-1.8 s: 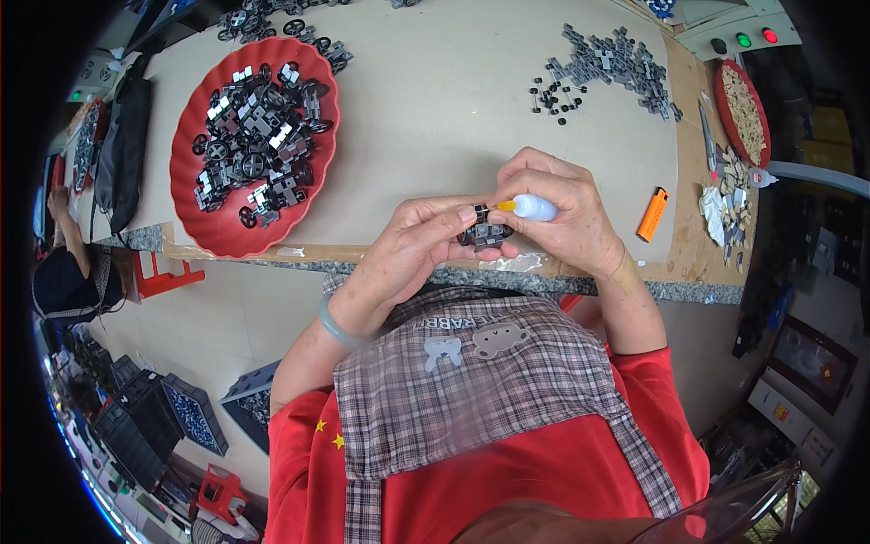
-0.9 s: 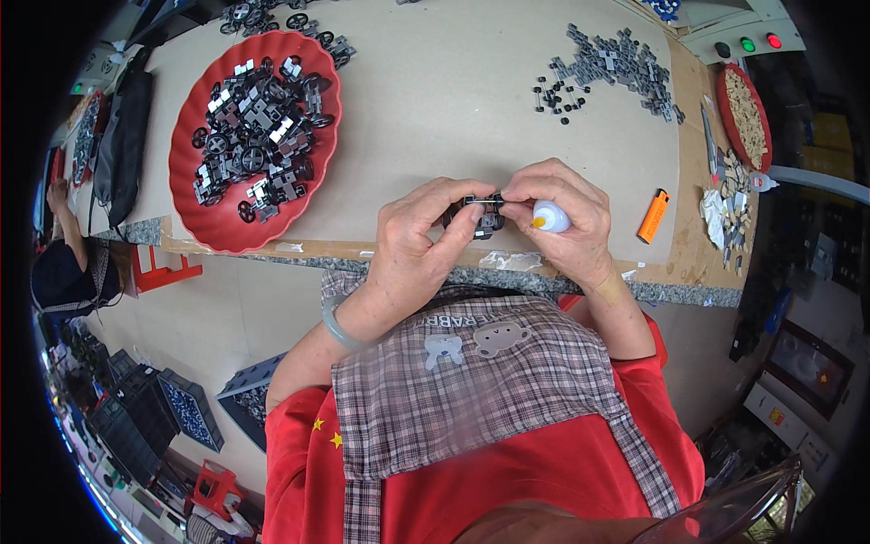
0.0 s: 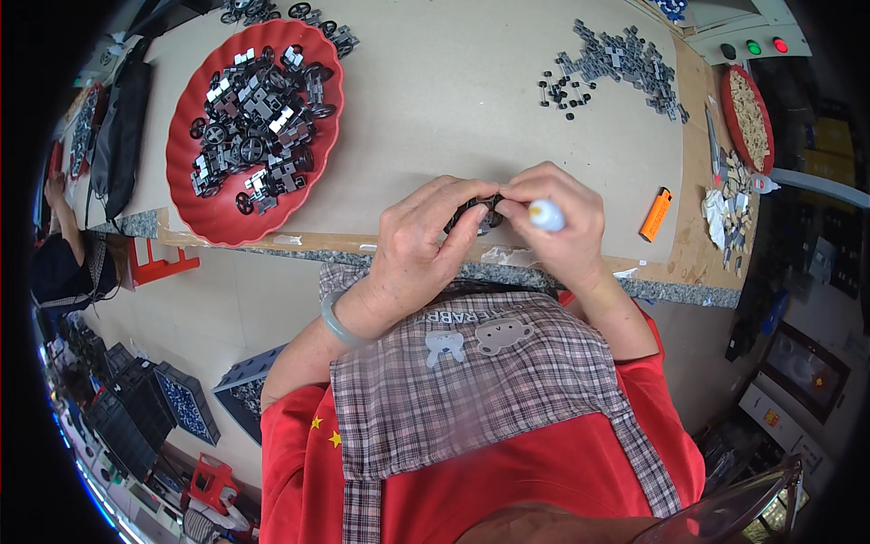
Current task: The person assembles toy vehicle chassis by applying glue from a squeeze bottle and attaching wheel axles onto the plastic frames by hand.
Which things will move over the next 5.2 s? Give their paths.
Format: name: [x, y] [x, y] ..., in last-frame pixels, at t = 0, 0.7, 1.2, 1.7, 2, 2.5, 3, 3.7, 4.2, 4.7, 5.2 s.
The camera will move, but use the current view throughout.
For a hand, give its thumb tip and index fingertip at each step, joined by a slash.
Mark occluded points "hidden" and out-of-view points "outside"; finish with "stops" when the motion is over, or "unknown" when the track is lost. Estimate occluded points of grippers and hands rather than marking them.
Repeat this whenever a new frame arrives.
white glue bottle with yellow nozzle: [545, 215] [540, 189] [535, 196] [551, 191] [562, 190] [549, 204] [546, 205] [550, 205] [557, 207] [536, 219] [531, 217]
grey toy chassis with black wheels: [478, 214] [485, 209] [476, 220] [461, 211] [456, 213] [458, 217] [459, 217] [461, 210] stops
left hand: [482, 207]/[491, 187] [479, 205]/[488, 181] [457, 195]/[482, 192] [432, 185]/[484, 181] [428, 187]/[484, 186] [435, 189]/[491, 190] [437, 189]/[489, 190] [439, 192]/[481, 177] [434, 186]/[482, 175] stops
right hand: [503, 203]/[513, 187] [500, 196]/[501, 189] [494, 202]/[494, 192] [535, 202]/[538, 160] [546, 202]/[565, 142] [529, 220]/[561, 157] [525, 219]/[558, 158] [532, 218]/[569, 160] [533, 221]/[574, 161] [515, 238]/[548, 173] [512, 237]/[544, 169]

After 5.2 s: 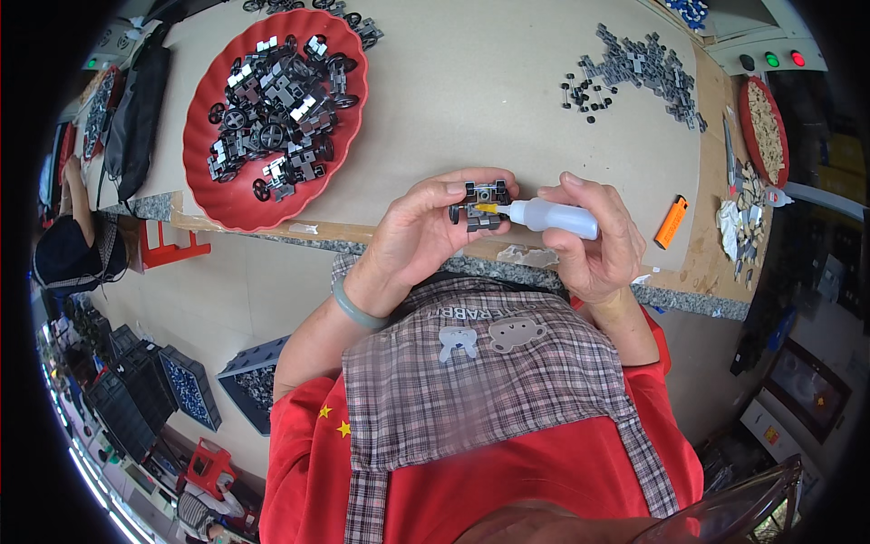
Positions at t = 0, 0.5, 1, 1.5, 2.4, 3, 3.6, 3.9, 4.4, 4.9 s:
white glue bottle with yellow nozzle: [551, 218] [568, 217] [565, 215] [591, 168] [645, 98] [665, 121] [664, 134] [640, 149] [624, 196] [581, 224]
grey toy chassis with black wheels: [483, 205] [477, 201] [477, 200] [469, 198] [475, 200] [476, 201] [480, 201] [478, 201] [495, 212] [511, 222]
small grey plastic plate: hidden hidden hidden hidden hidden [638, 123] [622, 143] [615, 142] [578, 182] [533, 213]
left hand: [454, 181]/[508, 178] [454, 178]/[499, 170] [448, 178]/[497, 170] [445, 183]/[484, 169] [454, 184]/[491, 174] [456, 182]/[492, 174] [460, 182]/[498, 175] [457, 182]/[496, 175] [472, 190]/[513, 182] [505, 203]/[530, 190]
right hand: [530, 237]/[566, 171] [553, 231]/[590, 174] [545, 230]/[585, 174] [567, 179]/[586, 156] [639, 99]/[645, 87] [649, 122]/[653, 118] [644, 130]/[644, 111] [628, 150]/[632, 133] [587, 192]/[585, 164] [536, 227]/[541, 199]

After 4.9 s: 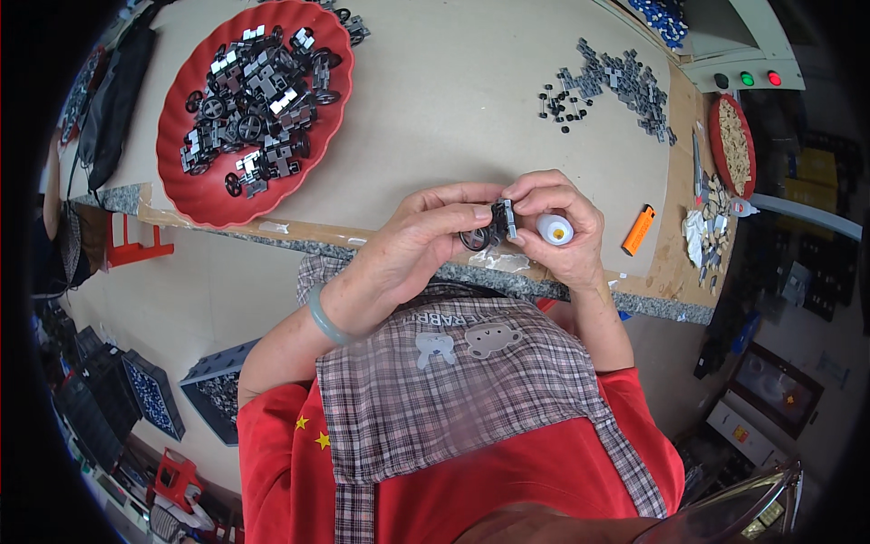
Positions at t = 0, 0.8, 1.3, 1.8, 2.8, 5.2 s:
white glue bottle with yellow nozzle: [555, 230] [559, 231] [549, 223] [543, 203] [540, 211] [523, 186]
grey toy chassis with black wheels: [485, 227] [488, 229] [489, 238] [493, 220] [487, 190] hidden
small grey plastic plate: [507, 219] [505, 220] [505, 226] [503, 213] [488, 201] hidden
left hand: [481, 208]/[504, 196] [484, 207]/[504, 195] [494, 219]/[506, 198] [490, 207]/[494, 187] [482, 209]/[484, 189] outside
right hand: [510, 233]/[517, 205] [507, 232]/[509, 214] [502, 234]/[503, 200] [507, 224]/[509, 200] [499, 211]/[503, 199] [494, 187]/[494, 168]

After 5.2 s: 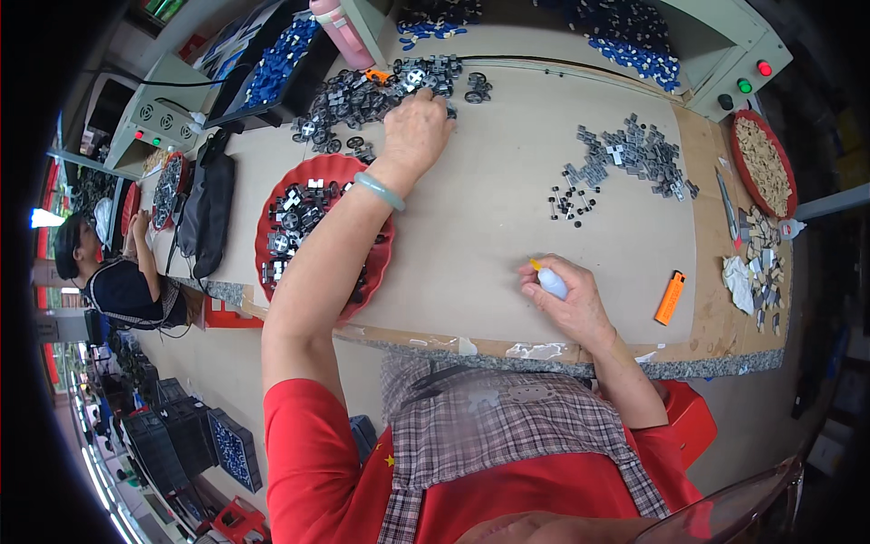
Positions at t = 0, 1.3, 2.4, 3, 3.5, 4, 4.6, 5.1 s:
white glue bottle with yellow nozzle: [551, 282] [554, 273] [617, 206] [598, 209] [632, 207] [633, 225] [562, 324] [561, 327]
small axle with two black wheels: hidden hidden hidden hidden [608, 203] [608, 219] [524, 297] [524, 303]
left hand: [449, 122]/[437, 110] [475, 290]/[497, 273] [483, 291]/[513, 294] [482, 290]/[509, 293] [478, 284]/[519, 292] [481, 285]/[515, 295] [487, 294]/[518, 299] [497, 305]/[522, 300]
right hand: [525, 287]/[525, 270] [523, 289]/[516, 265] [606, 210]/[609, 197] [598, 207]/[597, 198] [614, 211]/[618, 202] [611, 226]/[615, 217] [545, 319]/[534, 298] [541, 324]/[531, 307]

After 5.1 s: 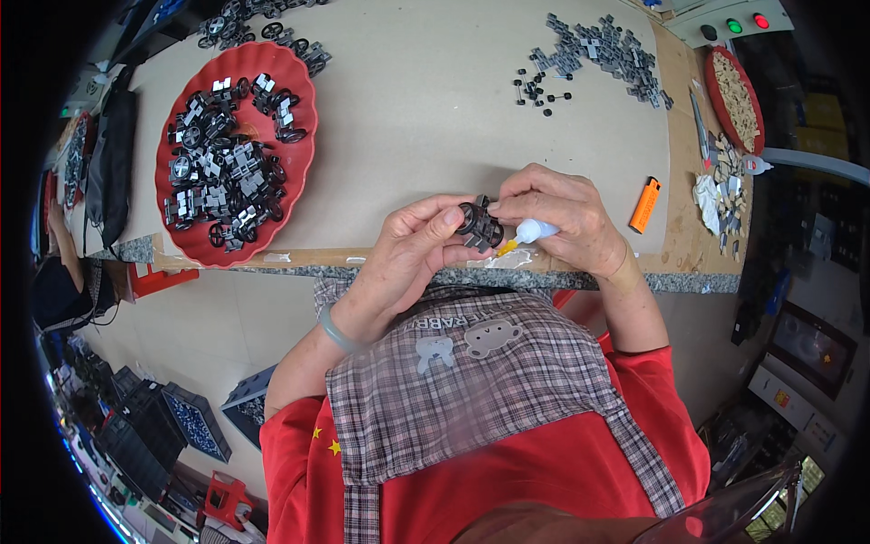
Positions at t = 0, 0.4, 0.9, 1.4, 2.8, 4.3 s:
white glue bottle with yellow nozzle: [533, 231] [535, 196] [521, 205] [538, 185] [545, 209] [539, 211]
grey toy chassis with black wheels: [478, 224] [476, 223] [471, 226] [464, 225] [458, 232] [456, 229]
small axle with two black wheels: [487, 203] [483, 202] [475, 207] [464, 203] [458, 212] [457, 209]
left hand: [454, 207]/[482, 200] [451, 201]/[483, 190] [457, 208]/[473, 200] [444, 203]/[468, 200] [431, 210]/[455, 207] [433, 206]/[455, 203]
right hand: [507, 229]/[497, 207] [492, 218]/[492, 186] [481, 218]/[488, 200] [511, 198]/[510, 165] [534, 226]/[555, 162] [522, 233]/[551, 168]

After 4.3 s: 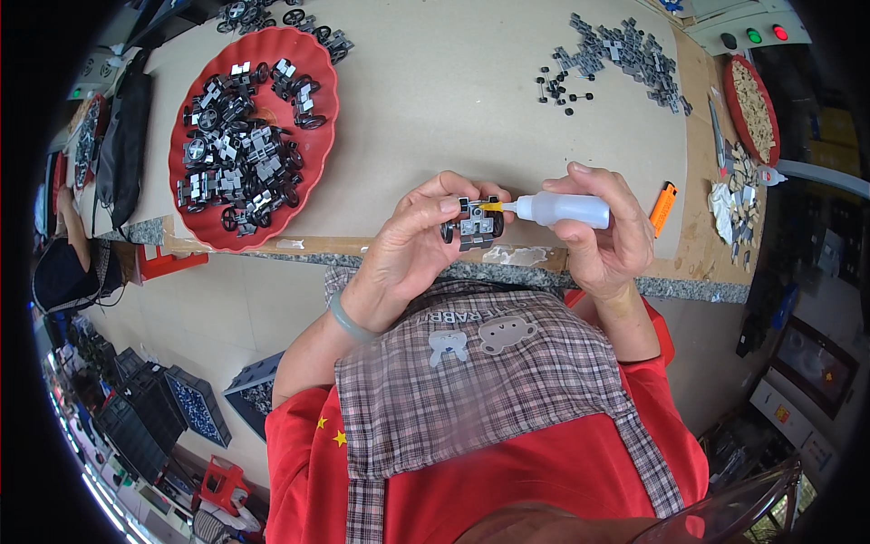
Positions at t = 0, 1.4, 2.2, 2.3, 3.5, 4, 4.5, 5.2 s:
white glue bottle with yellow nozzle: [560, 209] [561, 211] [561, 215] [561, 215] [537, 222] [619, 173] [646, 117] [627, 79]
small axle with two black wheels: [477, 203] [472, 196] [467, 191] stops
left hand: [453, 199]/[475, 197] [452, 198]/[468, 189] [444, 189]/[464, 191] [444, 189]/[464, 189] [444, 196]/[468, 193] [443, 192]/[466, 188] [440, 195]/[454, 190] [445, 196]/[460, 194]
right hand: [542, 230]/[573, 167] [541, 229]/[576, 167] [540, 231]/[575, 171] [540, 231]/[575, 171] [519, 244]/[550, 178] [615, 181]/[631, 145] [623, 115]/[634, 102] [611, 83]/[621, 72]

